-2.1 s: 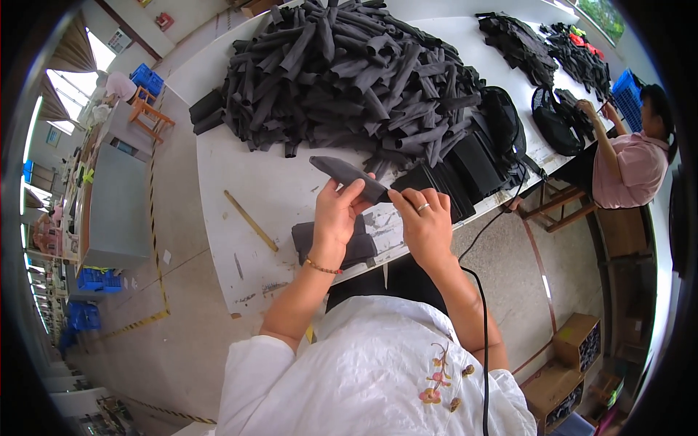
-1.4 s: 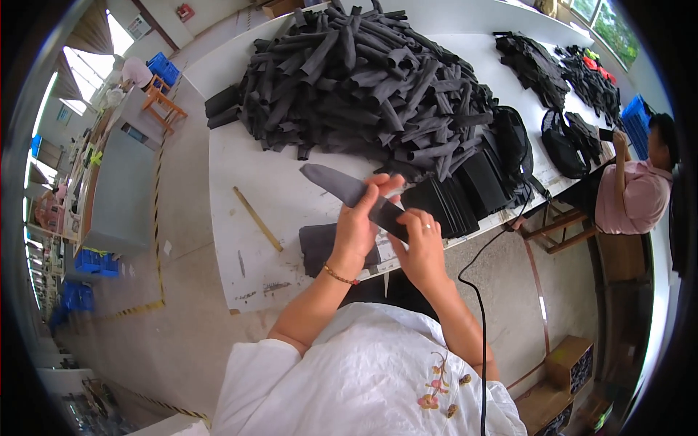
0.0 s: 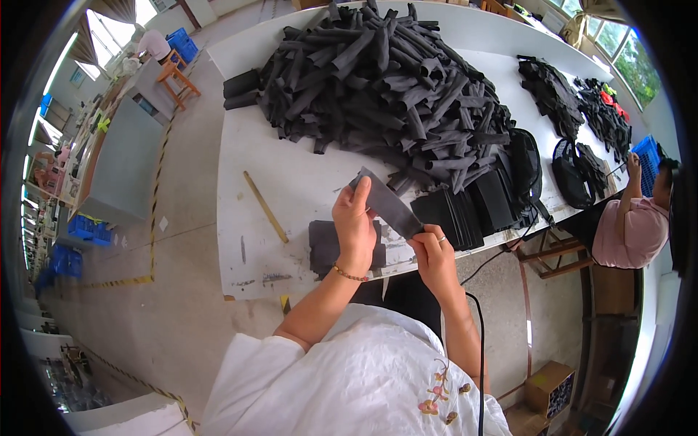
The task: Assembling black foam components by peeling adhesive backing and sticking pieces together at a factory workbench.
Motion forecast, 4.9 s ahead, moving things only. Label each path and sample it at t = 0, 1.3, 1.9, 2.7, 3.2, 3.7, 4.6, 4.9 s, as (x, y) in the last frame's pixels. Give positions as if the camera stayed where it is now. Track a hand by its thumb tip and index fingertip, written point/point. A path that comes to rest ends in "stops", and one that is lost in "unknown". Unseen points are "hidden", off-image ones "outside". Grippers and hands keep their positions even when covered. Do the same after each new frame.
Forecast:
gray fabric sleeve: (385, 204) (382, 208) (375, 201) (389, 200) (415, 240) (410, 244) (418, 243) (418, 242)
left hand: (365, 179)/(365, 185) (384, 189)/(396, 184) (365, 178)/(378, 171) (363, 179)/(371, 180) (405, 222)/(408, 218) (402, 219)/(399, 218) (405, 210)/(409, 213) (413, 234)/(408, 242)
right hand: (412, 241)/(419, 238) (411, 242)/(415, 239) (410, 228)/(414, 231) (415, 226)/(419, 220) (426, 217)/(422, 213) (421, 223)/(418, 222) (429, 221)/(421, 221) (436, 220)/(427, 221)

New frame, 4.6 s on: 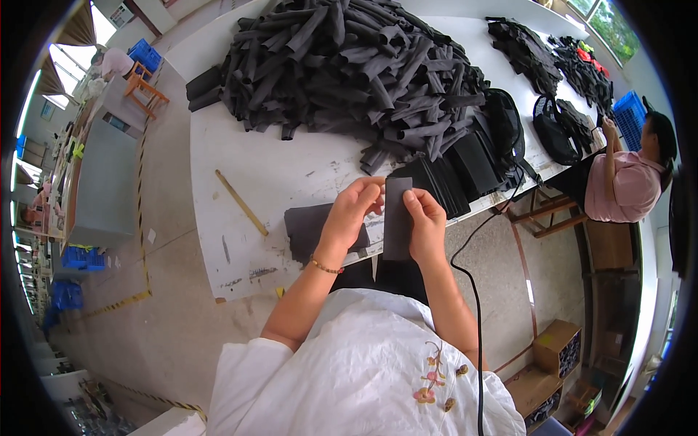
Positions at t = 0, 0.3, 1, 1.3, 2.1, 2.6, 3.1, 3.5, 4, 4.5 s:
gray fabric sleeve: (398, 218) (398, 217) (411, 204) (412, 209) (387, 210) (387, 212) (382, 209) (380, 208) (357, 195) (345, 182)
left hand: (379, 185)/(385, 188) (391, 210)/(388, 217) (396, 197)/(398, 202) (400, 214)/(399, 224) (398, 186)/(408, 183) (393, 179)/(393, 183) (384, 178)/(386, 180) (380, 177)/(384, 180) (330, 156)/(337, 160) (300, 153)/(309, 141)
right hand: (406, 193)/(399, 195) (414, 191)/(405, 194) (421, 183)/(412, 183) (423, 182)/(412, 185) (390, 199)/(387, 195) (396, 199)/(394, 198) (390, 197)/(389, 197) (390, 195)/(388, 193) (391, 208)/(391, 215) (379, 197)/(385, 177)

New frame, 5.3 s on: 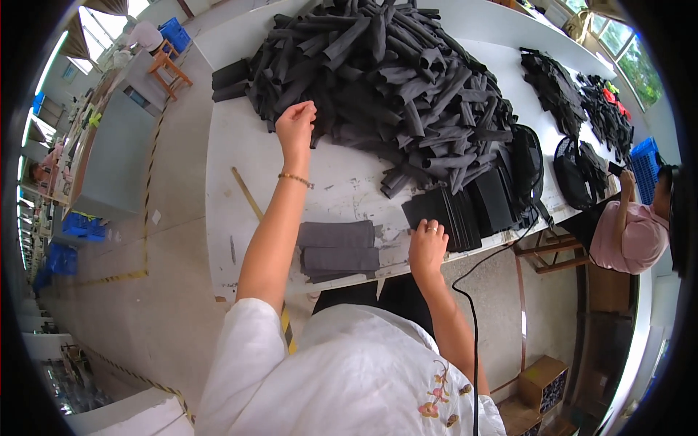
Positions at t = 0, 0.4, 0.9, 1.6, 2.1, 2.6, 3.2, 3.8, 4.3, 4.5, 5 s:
gray fabric sleeve: hidden hidden (338, 27) (368, 155) (379, 173) (385, 180) (388, 185) (389, 188) (384, 194) (372, 185) (375, 190)
black flat insert strip: (419, 219) (407, 224) (400, 238) (422, 226) (425, 225) (428, 221) (430, 219) (431, 219) (419, 233) (413, 228) (414, 228)
left hand: (312, 105)/(313, 104) (314, 71)/(312, 71) (332, 36)/(327, 35) (366, 153)/(377, 151) (385, 172)/(390, 171) (391, 178)/(394, 176) (395, 184)/(398, 182) (403, 194)/(399, 183) (418, 205)/(428, 203) (407, 193)/(416, 193) (404, 195)/(410, 194)
right hand: (418, 231)/(426, 222) (406, 238)/(417, 227) (394, 251)/(404, 236) (412, 232)/(429, 222) (420, 240)/(426, 215) (428, 231)/(428, 214) (433, 231)/(434, 212) (427, 231)/(432, 210) (410, 235)/(424, 228) (414, 244)/(426, 233) (413, 242)/(422, 232)

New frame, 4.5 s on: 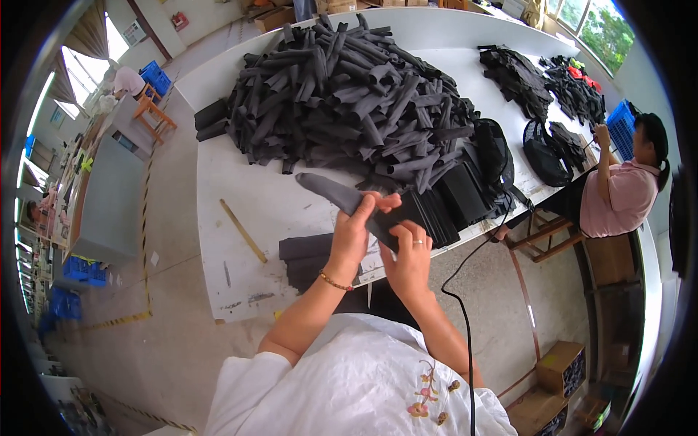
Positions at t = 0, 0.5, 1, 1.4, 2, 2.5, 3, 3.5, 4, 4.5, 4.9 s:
gray fabric sleeve: (338, 195) (343, 200) (361, 223) (382, 257) (378, 270) (373, 269) (374, 256) (373, 269) (371, 264) stops
black flat insert strip: (383, 229) (384, 228) (367, 267) (363, 298) hidden hidden (356, 301) (353, 308) stops
left hand: (370, 197)/(379, 196) (368, 200)/(375, 198) (373, 220)/(389, 221) (390, 268)/(401, 275) (381, 281)/(389, 290) (382, 277)/(389, 287) (383, 269)/(392, 278) (384, 275)/(392, 285) (383, 273)/(390, 281) (380, 272)/(390, 282) (376, 271)/(384, 280)
right hand: (387, 244)/(395, 232) (386, 242)/(391, 231) (418, 224)/(421, 210) (401, 234)/(401, 225) (409, 254)/(401, 243) (430, 231)/(422, 235) (412, 235)/(410, 237) (394, 240)/(391, 233) (391, 239)/(388, 242) (395, 231)/(390, 238) (413, 221)/(406, 216)

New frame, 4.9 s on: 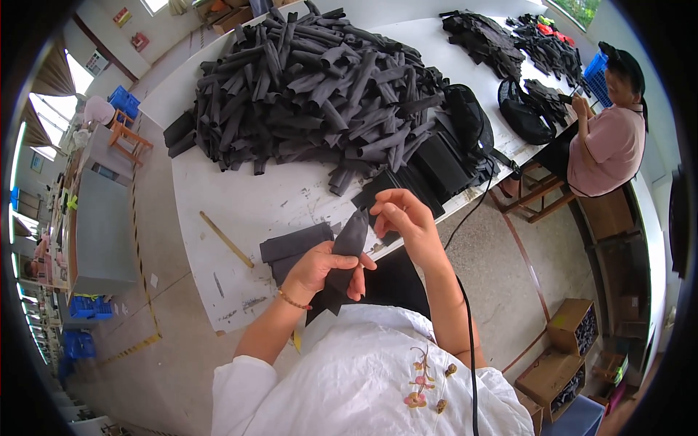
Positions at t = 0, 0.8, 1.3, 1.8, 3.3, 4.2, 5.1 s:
gray fabric sleeve: (347, 251) (346, 239) (311, 201) (316, 201) (329, 203) stops
black flat insert strip: (335, 300) (335, 292) (354, 229) hidden hidden hidden hidden
left hand: (356, 261)/(367, 268) (357, 253)/(369, 259) (312, 186)/(322, 176) (325, 190)/(345, 185) (340, 193)/(360, 189) (332, 191)/(353, 183) (329, 189)/(353, 182)
right hand: (387, 202)/(379, 198) (384, 190)/(387, 186) (353, 248)/(365, 236) (357, 236)/(364, 229) (377, 226)/(378, 225) (368, 227)/(371, 224) (367, 207)/(366, 207)

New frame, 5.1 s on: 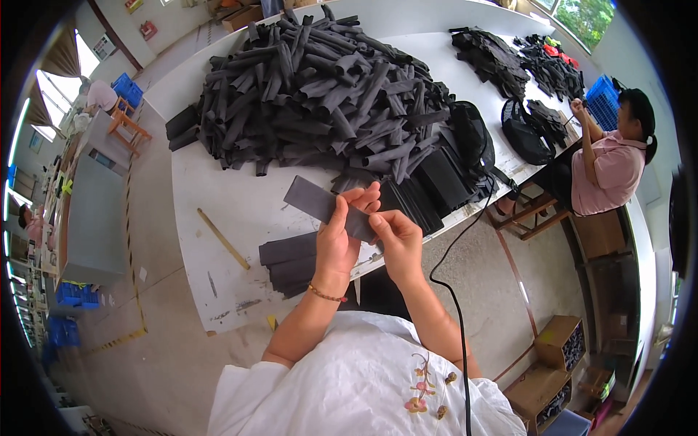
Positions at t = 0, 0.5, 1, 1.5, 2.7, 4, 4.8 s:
gray fabric sleeve: (330, 209) (337, 208) (356, 214) (359, 218) (349, 211) (302, 247) (302, 247)
black flat insert strip: hidden hidden hidden hidden (379, 242) (370, 223) (357, 218)
left hand: (336, 197)/(360, 191) (339, 195)/(362, 188) (318, 196)/(324, 193) (325, 196)/(332, 194) (322, 202)/(326, 207) (247, 112)/(248, 115) (273, 146)/(279, 142)
right hand: (372, 217)/(371, 216) (366, 236)/(371, 227) (387, 236)/(390, 225) (394, 228)/(395, 221) (388, 220)/(384, 216) (374, 236)/(375, 234) (356, 234)/(364, 222)

